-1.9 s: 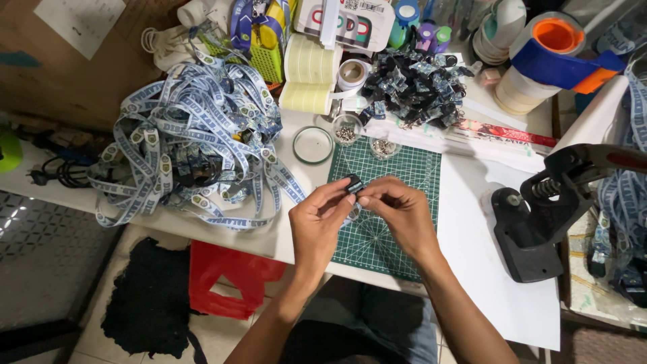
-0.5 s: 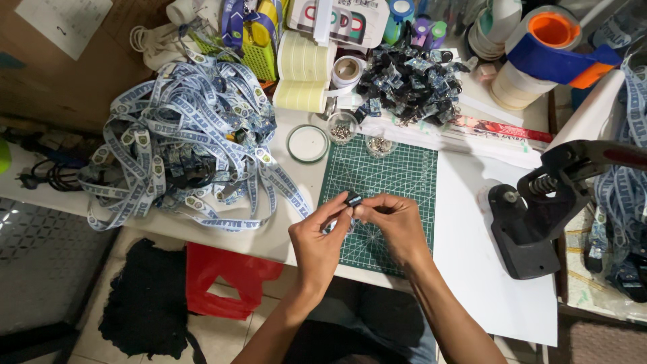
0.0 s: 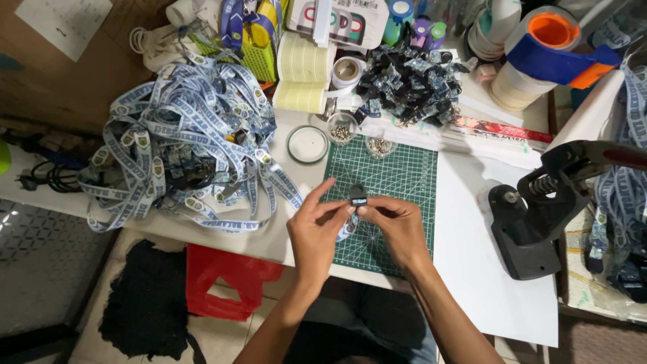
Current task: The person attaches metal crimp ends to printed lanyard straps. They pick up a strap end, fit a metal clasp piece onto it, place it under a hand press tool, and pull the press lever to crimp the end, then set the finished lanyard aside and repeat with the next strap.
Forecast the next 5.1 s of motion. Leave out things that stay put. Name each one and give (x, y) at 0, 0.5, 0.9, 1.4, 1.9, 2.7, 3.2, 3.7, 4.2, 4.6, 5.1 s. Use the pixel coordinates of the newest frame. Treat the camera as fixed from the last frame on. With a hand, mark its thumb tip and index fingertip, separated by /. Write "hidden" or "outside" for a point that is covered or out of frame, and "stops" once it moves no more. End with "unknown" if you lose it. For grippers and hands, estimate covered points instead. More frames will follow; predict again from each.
blue printed lanyard with black clasp: (354, 207) (354, 204) (329, 203) (274, 186) (273, 203) (308, 183) (331, 183) (332, 188) (339, 194) (355, 202) (412, 155)
left hand: (350, 210)/(335, 180) (350, 210)/(338, 186) (327, 206)/(310, 185) (268, 194)/(265, 186) (262, 220)/(254, 197) (310, 184)/(310, 175) (326, 192)/(326, 182) (329, 197)/(329, 187) (338, 197)/(340, 188) (316, 200)/(314, 186) (283, 138)/(280, 123)
right hand: (361, 210)/(358, 203) (360, 208)/(357, 208) (337, 200)/(337, 201) (324, 160)/(318, 156) (343, 123)/(345, 125) (328, 206)/(322, 198) (339, 192)/(335, 189) (340, 193)/(339, 190) (346, 196)/(355, 168) (428, 217)/(426, 201) (570, 186)/(569, 180)

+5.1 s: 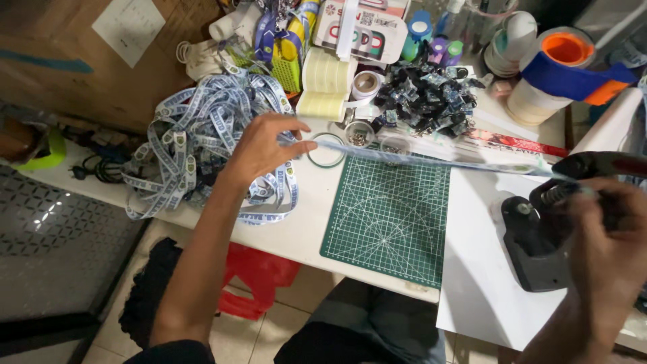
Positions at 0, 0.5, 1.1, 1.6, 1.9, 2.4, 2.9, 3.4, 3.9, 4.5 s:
blue printed lanyard with black clasp: (425, 162) (444, 222) (447, 203) (462, 225) (444, 221) (446, 226) (447, 239) (465, 235) (466, 247) (465, 248)
left hand: (304, 143)/(302, 129) (278, 140)/(277, 132) (248, 93)/(252, 93) (349, 157)/(345, 136) (452, 237)/(454, 224) (453, 229)/(451, 224) (474, 245)/(473, 242) (510, 190)/(507, 191) (521, 205)/(510, 203) (521, 212)/(511, 211)
right hand: (581, 196)/(580, 191) (634, 227)/(614, 225) outside/(627, 204) (479, 217)/(477, 205) (471, 238)/(468, 225) (464, 247)/(458, 241) (494, 260)/(491, 247) (591, 193)/(582, 183) (552, 212)/(549, 203) (553, 199)/(549, 194)

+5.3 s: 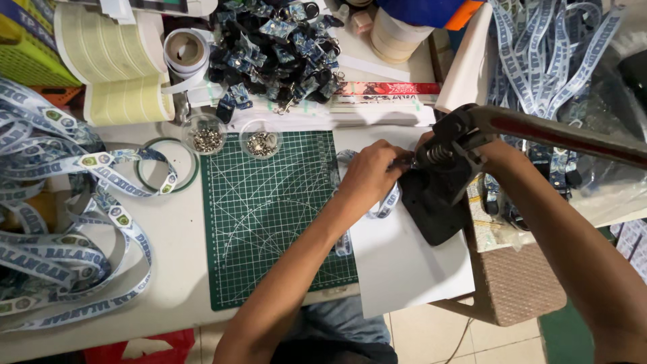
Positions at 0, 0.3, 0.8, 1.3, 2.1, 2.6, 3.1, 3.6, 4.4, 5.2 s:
blue printed lanyard with black clasp: (376, 205) (377, 205) (374, 206) (377, 208) (381, 208) (385, 210) (376, 202) (367, 193) (374, 192) (366, 208)
hand press with long metal lever: (470, 133) (470, 133) (470, 133) (470, 133) (471, 135) (475, 143) (481, 151) (467, 149) (444, 137) (444, 137)
left hand: (404, 168)/(410, 157) (398, 168)/(411, 155) (398, 168)/(404, 155) (412, 171)/(413, 158) (413, 172)/(410, 159) (413, 173)/(414, 161) (502, 150)/(506, 121) (602, 334)/(633, 255) (401, 158)/(396, 145) (374, 224)/(384, 223)
right hand: (431, 145)/(424, 134) (440, 143)/(433, 130) (435, 141)/(428, 126) (441, 144)/(433, 126) (553, 167)/(578, 166) (548, 188)/(554, 193) (533, 196)/(539, 212) (527, 239)/(518, 237) outside (426, 232)/(415, 208)

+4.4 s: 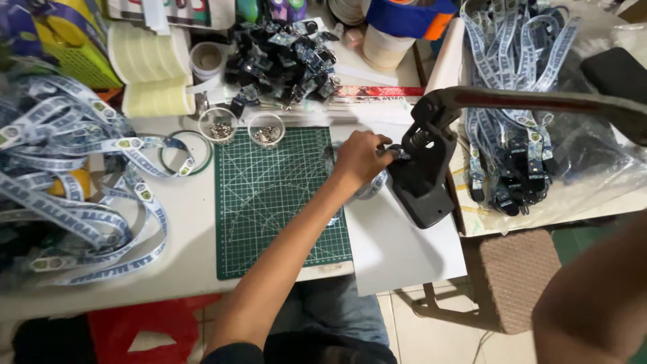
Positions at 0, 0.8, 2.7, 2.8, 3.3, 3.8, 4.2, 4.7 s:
blue printed lanyard with black clasp: (370, 185) (353, 176) (524, 132) (527, 130) hidden hidden hidden hidden
left hand: (393, 153)/(389, 143) (361, 190)/(367, 186) (473, 42)/outside (403, 78)/(427, 23) (257, 191)/(258, 177) (231, 229)/(223, 227) (223, 223)/(217, 229) (168, 228)/(169, 226)
right hand: (608, 73)/(590, 73) (413, 209)/(404, 191) (547, 168)/(535, 170) (565, 170)/(542, 174) (475, 216)/(458, 218) (299, 162)/(298, 154) (276, 119)/(279, 119) (267, 113)/(273, 104)

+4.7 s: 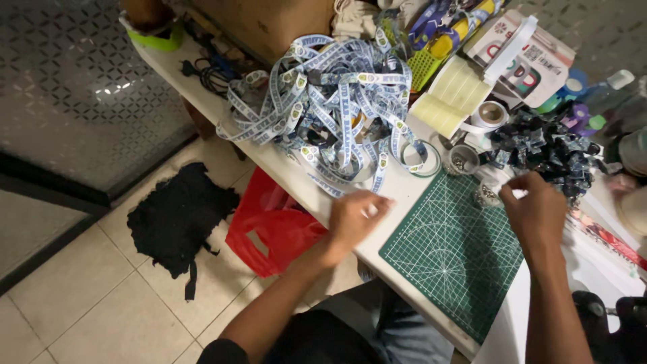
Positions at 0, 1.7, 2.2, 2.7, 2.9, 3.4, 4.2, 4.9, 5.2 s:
blue printed lanyard with black clasp: hidden hidden hidden hidden (497, 252) (447, 281) (452, 280) (442, 282) (442, 284)
right hand: (504, 187)/(512, 185) (461, 282)/(464, 272) (461, 284)/(464, 274) (463, 284)/(462, 278) (489, 288)/(487, 280) (498, 304)/(495, 293) (486, 297)/(491, 289) (481, 300)/(477, 290) (482, 302)/(480, 295)

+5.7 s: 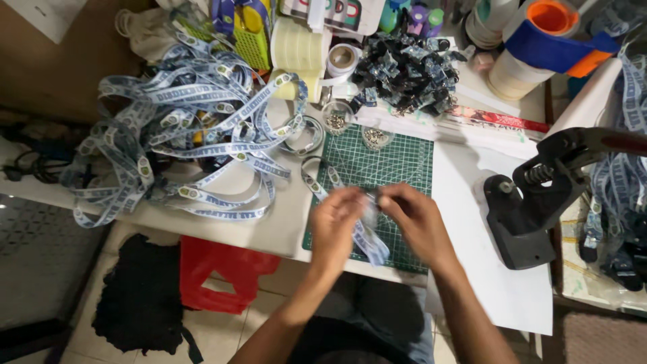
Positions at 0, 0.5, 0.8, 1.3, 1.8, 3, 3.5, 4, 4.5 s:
blue printed lanyard with black clasp: (362, 227) (287, 183) (297, 203) (319, 214) (337, 225) (340, 228) (349, 231) (349, 233) (357, 237)
left hand: (361, 200)/(359, 186) (287, 182)/(284, 171) (324, 202)/(318, 197) (364, 193)/(362, 187) (407, 212)/(409, 202) (410, 215)/(408, 205) (431, 228)/(438, 216) (434, 233)/(431, 215) (441, 242)/(440, 235)
right hand: (383, 200)/(381, 194) (333, 115)/(337, 114) (336, 114)/(341, 113) (413, 191)/(409, 185) (421, 223)/(418, 217) (425, 216)/(418, 216) (443, 221)/(431, 208) (453, 228)/(433, 219) (449, 243)/(448, 233)

